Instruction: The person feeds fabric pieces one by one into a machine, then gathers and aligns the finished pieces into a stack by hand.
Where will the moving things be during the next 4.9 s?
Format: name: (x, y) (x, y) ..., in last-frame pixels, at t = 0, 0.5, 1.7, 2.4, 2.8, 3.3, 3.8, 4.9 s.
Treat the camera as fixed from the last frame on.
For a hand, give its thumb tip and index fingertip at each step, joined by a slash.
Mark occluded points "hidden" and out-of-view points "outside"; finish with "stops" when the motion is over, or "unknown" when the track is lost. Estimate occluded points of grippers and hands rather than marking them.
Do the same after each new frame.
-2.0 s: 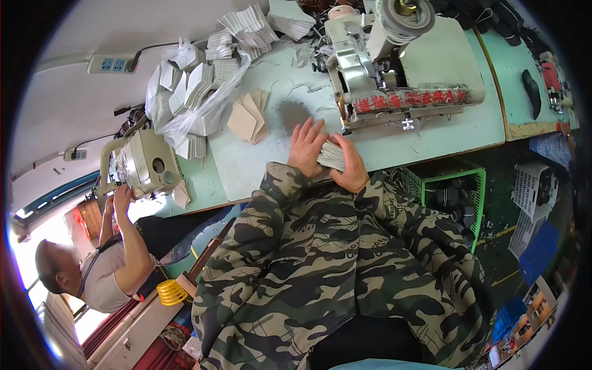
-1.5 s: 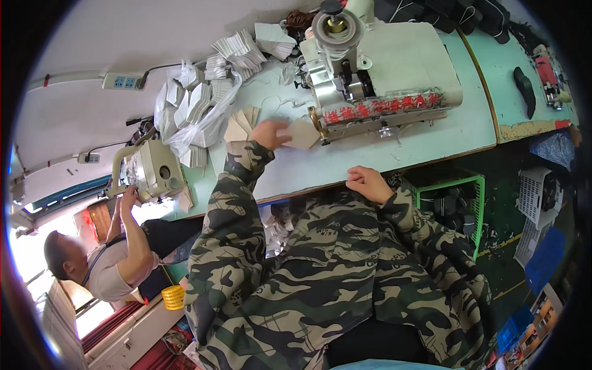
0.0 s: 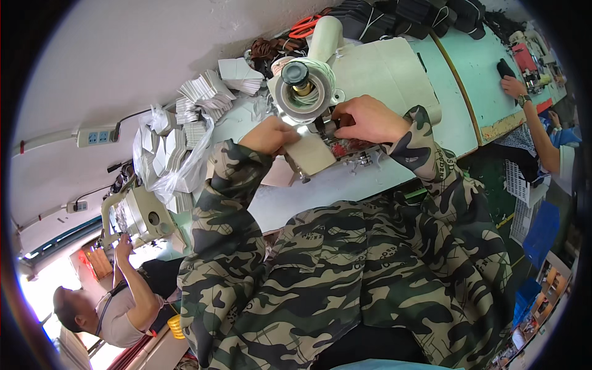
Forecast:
beige fabric piece: (310, 153) (400, 81) hidden hidden hidden hidden hidden hidden
beige fabric piece: hidden (290, 171) (388, 86) (388, 86) (388, 86) hidden hidden hidden
beige fabric piece: hidden hidden (289, 167) (321, 170) (310, 150) (388, 73) (389, 85) hidden
beige fabric piece: hidden hidden hidden hidden (290, 170) (320, 148) (397, 75) (397, 91)
beige fabric piece: hidden hidden hidden hidden hidden (287, 164) (287, 164) (317, 166)
left hand: (294, 138)/(294, 144) (284, 175)/(278, 169) (286, 173)/(278, 165) (311, 159)/(312, 157) (300, 137)/(294, 142) (311, 134)/(311, 122) (280, 135)/(273, 125) (304, 149)/(304, 154)
right hand: (339, 133)/(338, 121) (395, 107)/(396, 95) (386, 121)/(387, 106) (336, 163)/(340, 159) (340, 148)/(344, 139) (385, 96)/(387, 87) (395, 98)/(398, 87) (335, 160)/(336, 156)

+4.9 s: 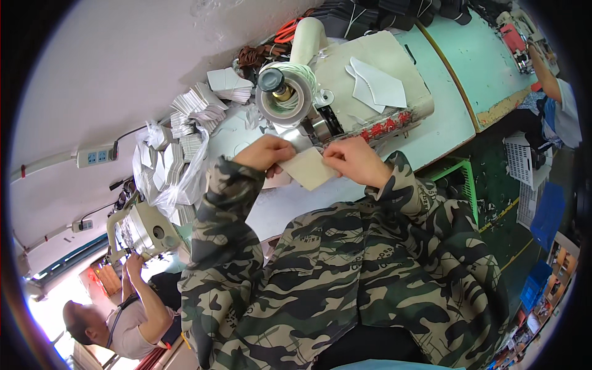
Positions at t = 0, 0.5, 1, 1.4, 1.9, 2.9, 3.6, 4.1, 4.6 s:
beige fabric piece: (309, 168) (375, 70) (383, 82) (383, 82) hidden hidden hidden hidden hidden
beige fabric piece: hidden (280, 169) (288, 173) (304, 160) (375, 69) (376, 96) hidden hidden hidden
beige fabric piece: hidden hidden hidden hidden hidden (295, 203) (372, 74) (382, 86) (382, 86)
beige fabric piece: hidden hidden hidden hidden hidden hidden (301, 202) (309, 200) (330, 140)
left hand: (293, 153)/(294, 158) (270, 137)/(263, 138) (280, 172)/(274, 168) (293, 145)/(289, 152) (273, 161)/(264, 154) (286, 205)/(286, 204) (291, 149)/(288, 158) (305, 214)/(304, 208) (314, 132)/(311, 133)
right hand: (324, 161)/(326, 158) (374, 101)/(370, 91) (339, 180)/(337, 166) (327, 170)/(333, 162) (386, 92)/(385, 80) (308, 204)/(308, 186) (361, 119)/(352, 109) (317, 203)/(313, 192) (334, 128)/(337, 115)

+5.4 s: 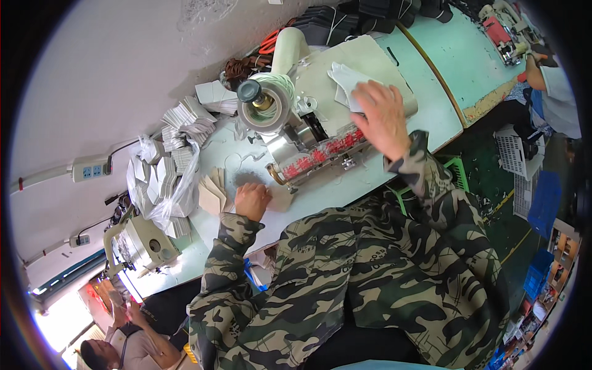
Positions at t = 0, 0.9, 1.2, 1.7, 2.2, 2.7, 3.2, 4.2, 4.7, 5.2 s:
beige fabric piece: (278, 197) (349, 75) (365, 82) (365, 82) (365, 82) hidden hidden hidden hidden hidden
beige fabric piece: hidden (264, 183) (275, 185) (272, 183) (290, 156) (362, 82) (362, 82) hidden hidden hidden
beige fabric piece: hidden hidden hidden hidden hidden (264, 176) (267, 188) (360, 85) stops
beige fabric piece: hidden hidden hidden hidden hidden hidden hidden (272, 180) (269, 183) (288, 165)
left hand: (270, 193)/(262, 191) (257, 174)/(246, 174) (268, 192)/(259, 189) (272, 194)/(269, 186) (279, 140)/(280, 139) (260, 189)/(250, 185) (259, 190)/(254, 186) (267, 186)/(259, 183) (257, 190)/(253, 189) (273, 154)/(271, 162)
right hand: (356, 112)/(357, 90) (362, 98)/(357, 86) (347, 128)/(347, 107) (315, 191)/(313, 173) (315, 140)/(314, 122) (348, 132)/(350, 112) (322, 181)/(322, 166) (339, 136)/(342, 120) (314, 192)/(314, 179) (315, 161)/(320, 153)

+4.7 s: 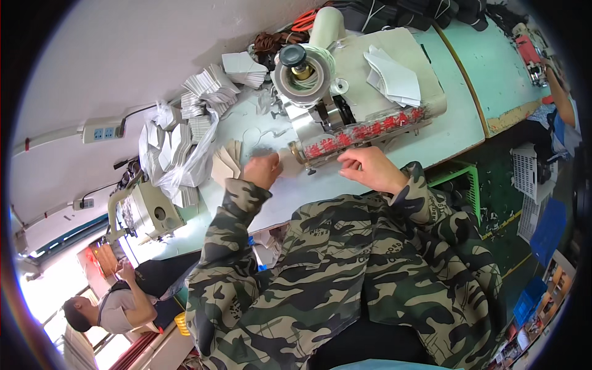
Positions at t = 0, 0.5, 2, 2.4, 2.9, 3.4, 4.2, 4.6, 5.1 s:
beige fabric piece: (289, 162) (312, 146) (393, 77) (393, 77) (393, 77) hidden hidden hidden hidden
beige fabric piece: hidden (277, 158) (276, 167) (282, 164) (329, 140) (402, 69) (402, 69) (402, 69) hidden
beige fabric piece: hidden hidden hidden hidden (286, 161) (284, 159) (325, 163) (348, 121) (398, 72)
left hand: (277, 167)/(273, 166) (303, 129)/(299, 137) (272, 169)/(266, 158) (286, 181)/(284, 177) (316, 125)/(314, 129) (278, 172)/(273, 166) (311, 154)/(305, 162) (327, 121)/(324, 126) (287, 173)/(279, 172)
right hand: (341, 174)/(342, 161) (348, 141)/(354, 134) (338, 163)/(337, 152) (327, 184)/(327, 170) (351, 128)/(356, 112) (381, 117)/(384, 98) (335, 160)/(335, 156) (361, 122)/(359, 107) (355, 151)/(355, 133)

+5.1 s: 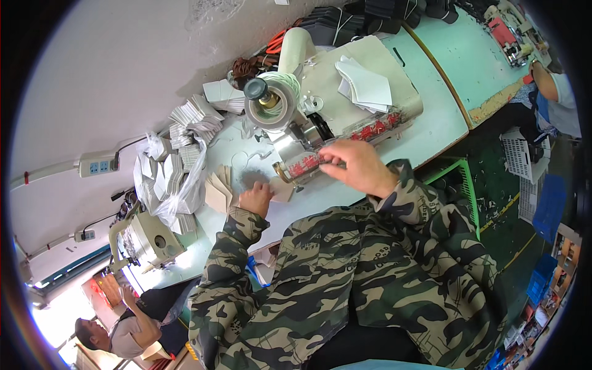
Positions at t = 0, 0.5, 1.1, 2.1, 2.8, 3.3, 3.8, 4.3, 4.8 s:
beige fabric piece: (280, 190) (288, 173) (365, 81) (365, 81) hidden hidden hidden hidden hidden
beige fabric piece: hidden (273, 196) (283, 192) (302, 166) (363, 65) (370, 84) (370, 84) hidden hidden
beige fabric piece: hidden hidden hidden (283, 197) (283, 197) (291, 198) (287, 168) (370, 81) (370, 81)
left hand: (273, 193)/(266, 192) (282, 160)/(279, 164) (274, 192)/(268, 191) (284, 169)/(281, 175) (263, 158)/(256, 159) (284, 199)/(278, 195) (283, 152)/(282, 158) (280, 196)/(273, 187) (289, 201)/(283, 197)
right hand: (328, 168)/(326, 151) (319, 172)/(324, 165) (366, 113)/(365, 102) (312, 176)/(311, 176) (371, 92)/(374, 78) (318, 198)/(317, 185) (316, 153)/(322, 142) (373, 108)/(371, 93) (311, 130)/(318, 102)

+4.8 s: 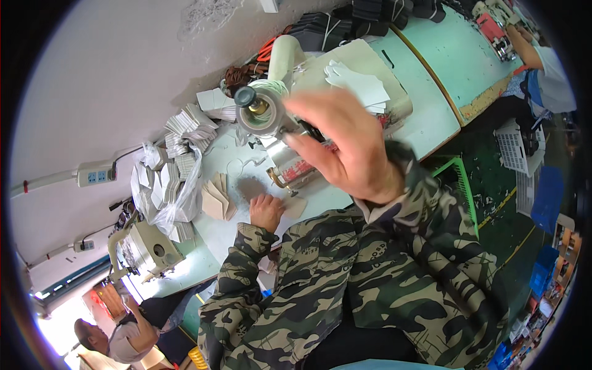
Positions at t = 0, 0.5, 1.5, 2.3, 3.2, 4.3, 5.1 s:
beige fabric piece: (292, 207) (282, 170) (357, 88) (357, 88) hidden hidden hidden
beige fabric piece: hidden (265, 194) (295, 210) (308, 147) (357, 86) (357, 86) hidden
beige fabric piece: hidden hidden hidden hidden (282, 211) (298, 163) (314, 150)
left hand: (284, 205)/(278, 202) (270, 158)/(270, 158) (281, 213)/(281, 205) (282, 160)/(286, 154) (281, 215)/(278, 209) (288, 149)/(285, 150) (288, 153)/(289, 162)
right hand: (289, 134)/(292, 108) (307, 139)/(305, 128) (314, 201)/(311, 187) (321, 152)/(320, 146) (319, 205)/(317, 192) (309, 145)/(310, 134) (332, 144)/(332, 141)

